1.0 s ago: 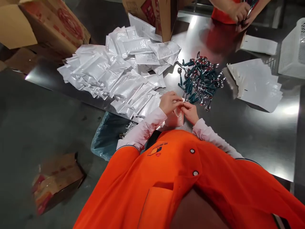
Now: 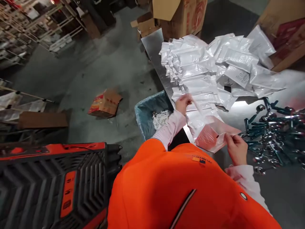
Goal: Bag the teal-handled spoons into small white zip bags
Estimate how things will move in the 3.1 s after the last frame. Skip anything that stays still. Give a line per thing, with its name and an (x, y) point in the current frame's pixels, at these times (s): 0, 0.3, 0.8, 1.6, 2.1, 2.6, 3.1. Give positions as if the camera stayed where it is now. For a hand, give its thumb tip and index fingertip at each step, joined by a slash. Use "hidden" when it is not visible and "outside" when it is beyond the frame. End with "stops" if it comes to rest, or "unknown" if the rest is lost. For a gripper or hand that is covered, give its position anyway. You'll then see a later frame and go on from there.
white padded bag: (213, 135) (218, 138) (218, 141) (222, 148) (208, 126) stops
white adhesive backing strip: (195, 105) (163, 117) hidden hidden hidden hidden hidden
left hand: (193, 92)/(194, 97) (177, 113)/(173, 114) (223, 129)/(222, 128) (226, 141)/(220, 143) (209, 127)/(210, 117) (207, 127)/(207, 118) unknown
right hand: (225, 134)/(229, 144) (227, 137)/(230, 142) (237, 141)/(237, 141) (235, 146)/(234, 146) (250, 160)/(248, 154) (256, 138)/(251, 129) (253, 138)/(247, 134)

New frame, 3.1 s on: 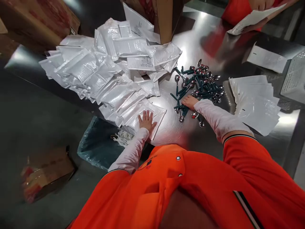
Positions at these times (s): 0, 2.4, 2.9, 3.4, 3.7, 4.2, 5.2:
bunch of teal-handled spoons: hidden (178, 132) (181, 144) (180, 143) (179, 141) (172, 132) (200, 133)
right hand: (187, 105)/(183, 104) (195, 128)/(188, 131) (203, 134)/(193, 135) (210, 143)/(193, 139) (209, 141)/(194, 138) (199, 139)/(200, 140) (201, 128)/(206, 125)

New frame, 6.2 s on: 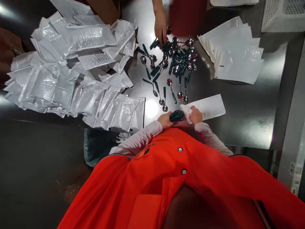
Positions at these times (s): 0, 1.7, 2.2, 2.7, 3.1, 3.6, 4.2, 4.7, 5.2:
white padded bag: (206, 108) (190, 110) (181, 122) (161, 119) (162, 125) (164, 128) (166, 123) (167, 119) (170, 121)
bunch of teal-handled spoons: (175, 116) (160, 113) (146, 109) (160, 116) (158, 122) hidden hidden hidden hidden
left hand: (176, 123)/(174, 117) (166, 115)/(165, 109) (165, 115)/(166, 109) (158, 125)/(167, 106) (154, 130)/(153, 125) (154, 131)/(150, 127) (166, 116)/(165, 110) (116, 93)/(116, 99) (159, 116)/(161, 111)
right hand: (191, 111)/(192, 109) (165, 115)/(166, 113) (169, 121)/(168, 114) (152, 129)/(153, 119) (162, 129)/(163, 124) (168, 131)/(167, 127) (168, 116)/(167, 110) (170, 115)/(171, 114) (174, 115)/(174, 110)

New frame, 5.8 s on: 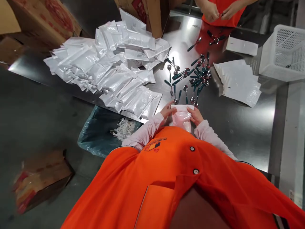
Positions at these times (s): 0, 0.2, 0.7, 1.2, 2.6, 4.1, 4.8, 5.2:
white padded bag: (182, 117) (178, 113) (151, 105) stops
bunch of teal-handled spoons: hidden hidden hidden hidden hidden (175, 100) (170, 104) (165, 97)
teal-handled spoon: hidden hidden hidden (169, 90) (232, 110) (242, 105) stops
teal-handled spoon: hidden hidden hidden hidden (186, 94) (186, 94) (177, 98) (177, 101)
left hand: (178, 109)/(178, 106) (174, 105)/(174, 107) (129, 91)/(124, 90) (152, 98)/(152, 99) (166, 107)/(165, 108) (179, 101)/(178, 103) (174, 103)/(174, 107) (169, 97)/(164, 102)
right hand: (185, 107)/(186, 106) (185, 104)/(184, 105) (172, 102)/(174, 104) (172, 95)/(171, 95) (207, 107)/(207, 107) (179, 106)/(178, 106) (177, 101)/(178, 100) (177, 106)/(180, 101)

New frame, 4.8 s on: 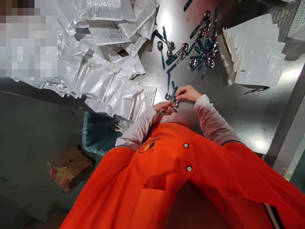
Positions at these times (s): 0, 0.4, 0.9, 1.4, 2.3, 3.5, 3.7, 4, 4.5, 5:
bunch of teal-handled spoons: (168, 102) (160, 93) (154, 98) (163, 91) (158, 88) (154, 87) (155, 83) (162, 86) (158, 90) (172, 97)
teal-handled spoon: (175, 94) (175, 94) (166, 86) hidden hidden hidden hidden hidden hidden hidden
teal-handled spoon: hidden hidden hidden hidden hidden (166, 39) (163, 54) (166, 62) hidden hidden
left hand: (171, 100)/(172, 105) (165, 92)/(160, 99) (159, 97)/(155, 104) (168, 91)/(168, 97) (162, 88)/(160, 96) (161, 94)/(158, 95) (161, 89)/(160, 89) (165, 91)/(166, 92) (165, 92)/(164, 95) (175, 109)/(176, 105)
right hand: (176, 99)/(177, 96) (176, 101)/(179, 93) (167, 100)/(167, 99) (166, 101)/(166, 102) (178, 54)/(178, 57) (168, 55)/(170, 54) (162, 67)/(169, 72) (163, 90)/(171, 89) unknown

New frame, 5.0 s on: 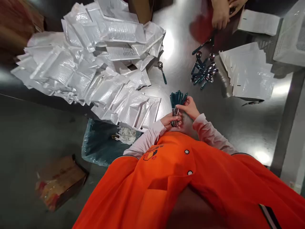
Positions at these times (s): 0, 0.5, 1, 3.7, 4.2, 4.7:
white padded bag: hidden hidden hidden (255, 86) (202, 106) (202, 107)
bunch of teal-handled spoons: (177, 106) (179, 118) (180, 120) (179, 111) (181, 112) (179, 114)
left hand: (180, 118)/(180, 114) (182, 132)/(183, 127) (181, 133)/(181, 129) (177, 118)/(177, 114) (178, 117)/(176, 114) (175, 115)/(173, 113)
right hand: (176, 106)/(181, 98) (181, 100)/(183, 101) (205, 95)/(199, 93) (232, 93)/(232, 90) (186, 114)/(186, 115) (188, 110)/(186, 111)

